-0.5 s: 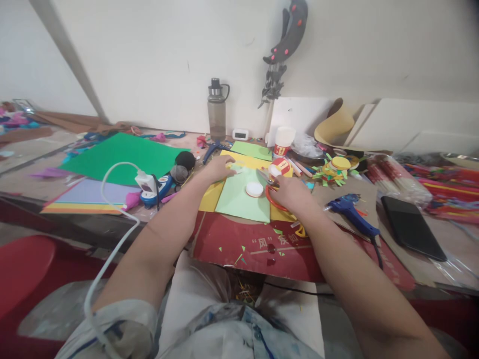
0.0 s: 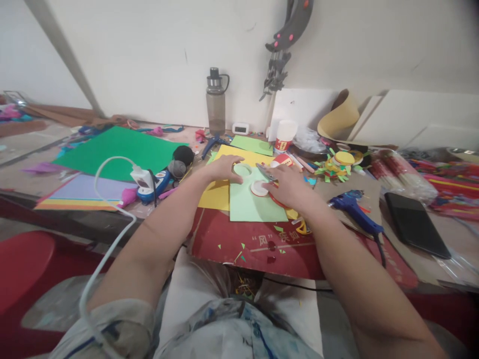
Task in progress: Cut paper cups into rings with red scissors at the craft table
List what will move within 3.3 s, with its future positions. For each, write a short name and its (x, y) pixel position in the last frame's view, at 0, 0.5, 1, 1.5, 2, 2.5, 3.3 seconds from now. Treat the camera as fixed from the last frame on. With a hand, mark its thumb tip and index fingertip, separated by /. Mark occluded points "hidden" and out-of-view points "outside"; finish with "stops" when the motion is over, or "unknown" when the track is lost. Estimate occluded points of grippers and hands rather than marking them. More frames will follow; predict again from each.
white paper cup bottom: (259, 188) (251, 169) (246, 168) (245, 168) (245, 194) stops
red cut paper cup: (282, 162) (282, 162) (282, 162) (282, 162) (282, 162) (280, 164) (263, 144)
left hand: (241, 182)/(244, 161) (240, 181)/(243, 166) (241, 181)/(241, 168) (241, 182)/(242, 168) (242, 181)/(243, 162) (244, 161)/(241, 150) (256, 152)/(250, 156)
right hand: (263, 185)/(265, 174) (251, 176)/(252, 163) (244, 173)/(243, 164) (243, 174)/(242, 165) (242, 202)/(238, 191) (283, 165)/(285, 160) (282, 147)/(281, 138)

